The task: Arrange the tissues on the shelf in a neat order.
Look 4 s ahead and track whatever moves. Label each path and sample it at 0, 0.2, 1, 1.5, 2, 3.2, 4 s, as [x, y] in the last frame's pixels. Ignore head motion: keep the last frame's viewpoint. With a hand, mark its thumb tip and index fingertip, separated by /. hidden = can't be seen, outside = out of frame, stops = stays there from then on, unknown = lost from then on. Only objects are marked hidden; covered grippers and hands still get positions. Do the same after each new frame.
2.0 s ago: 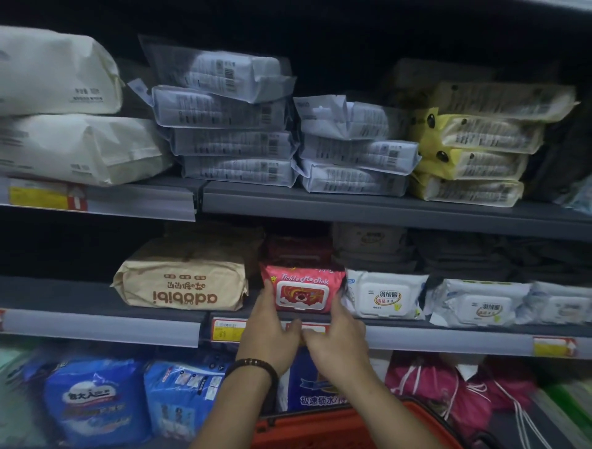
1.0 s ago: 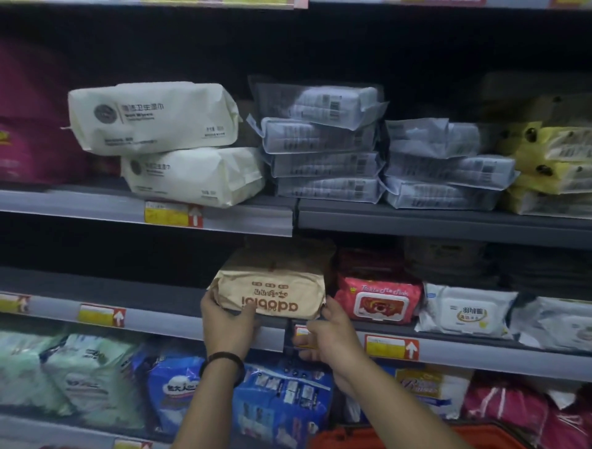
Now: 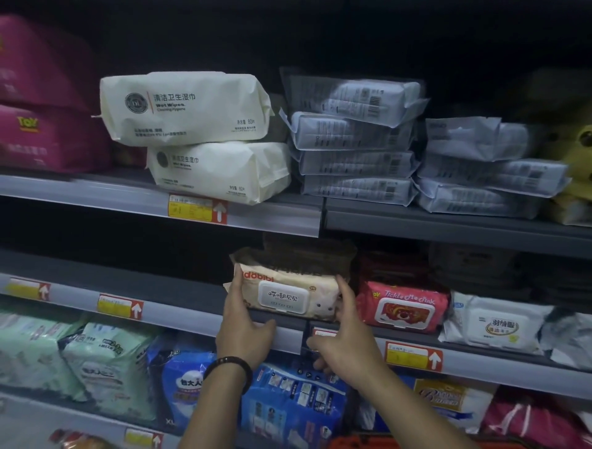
large white wet wipes pack: [183, 108] [183, 108] [183, 108] [189, 110] [189, 112] [212, 107] [212, 101]
large white wet wipes pack: [218, 170] [218, 170] [218, 170] [215, 169] [205, 172] [208, 163] [213, 165]
left hand: [272, 324]/[239, 264] [269, 322]/[237, 266] [188, 213]/[149, 181] [161, 117]/[148, 120] [130, 112]/[144, 123] [252, 131]/[206, 99] [390, 201]/[345, 150]
right hand: [312, 338]/[338, 269] [303, 348]/[332, 273] [284, 217]/[294, 186] [247, 156]/[256, 170] [245, 163]/[253, 161] [241, 184]/[252, 140] [411, 196]/[413, 157]

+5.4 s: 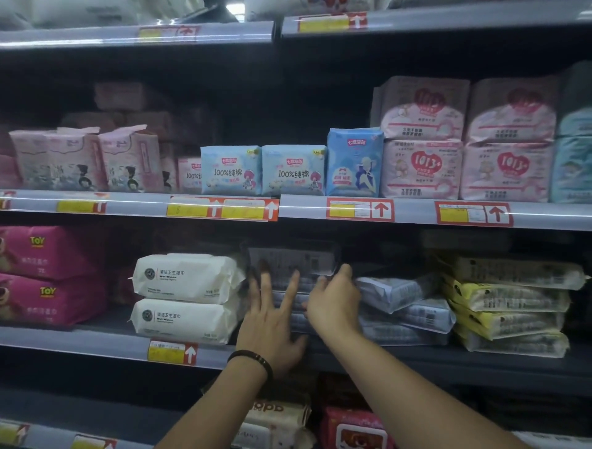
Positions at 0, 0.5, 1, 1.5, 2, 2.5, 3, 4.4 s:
left hand: [310, 330]/[294, 271] [310, 321]/[299, 268] [349, 348]/[343, 308] [344, 352]/[331, 335] [319, 357]/[327, 302] [318, 360]/[317, 295] [320, 350]/[320, 290] [426, 381]/[406, 323]
right hand: [325, 273]/[333, 268] [313, 327]/[336, 289] [358, 356]/[360, 328] [359, 366]/[352, 340] [322, 345]/[337, 317] [316, 336]/[338, 301] [322, 328]/[332, 295] [408, 343]/[434, 313]

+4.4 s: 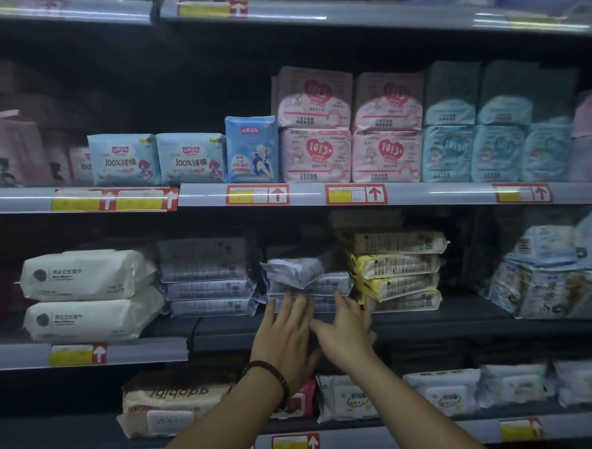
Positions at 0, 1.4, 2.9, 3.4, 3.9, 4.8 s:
grey-blue wipes pack: [298, 269] [284, 269] [290, 261] stops
pair of grey-blue wipes packs: [310, 293] [304, 290] [298, 290] [289, 294] stops
stack of yellow wipes packs: [398, 272] [398, 272] [398, 272] [395, 272] [387, 271] [368, 271]
left hand: [325, 344]/[311, 296] [292, 270]/[272, 272] [304, 302]/[293, 263] [396, 345]/[394, 294] [403, 343]/[394, 286] [394, 336]/[386, 292]
right hand: [310, 313]/[336, 285] [304, 291]/[302, 261] [303, 299]/[317, 270] [424, 292]/[436, 283] [425, 287]/[424, 285] [399, 265]/[402, 279]

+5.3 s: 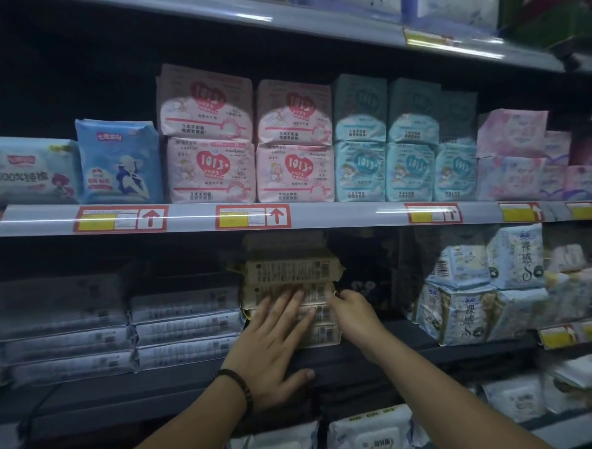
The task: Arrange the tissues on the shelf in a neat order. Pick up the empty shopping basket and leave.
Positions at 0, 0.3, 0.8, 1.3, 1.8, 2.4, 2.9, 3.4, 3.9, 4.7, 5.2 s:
left hand: [315, 367]/[309, 306] [315, 368]/[313, 309] [316, 372]/[309, 309] [317, 371]/[309, 307] outside outside outside outside outside outside outside
right hand: [326, 290]/[326, 305] [326, 266]/[319, 278] [334, 279]/[325, 292] [315, 298]/[313, 298] [298, 447]/[301, 421] outside outside outside outside outside outside

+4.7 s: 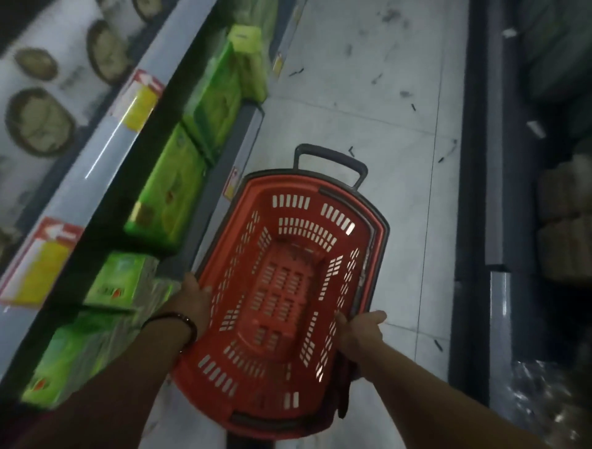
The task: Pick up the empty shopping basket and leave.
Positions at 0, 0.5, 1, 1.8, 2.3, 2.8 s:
red shopping basket: [282, 301] [345, 151] [396, 49] hidden hidden outside
left hand: [208, 286]/[190, 277] [296, 117]/[278, 125] [357, 25]/[343, 28] unknown
right hand: [339, 313]/[363, 319] [393, 150]/[415, 153] [442, 31]/[461, 38] unknown

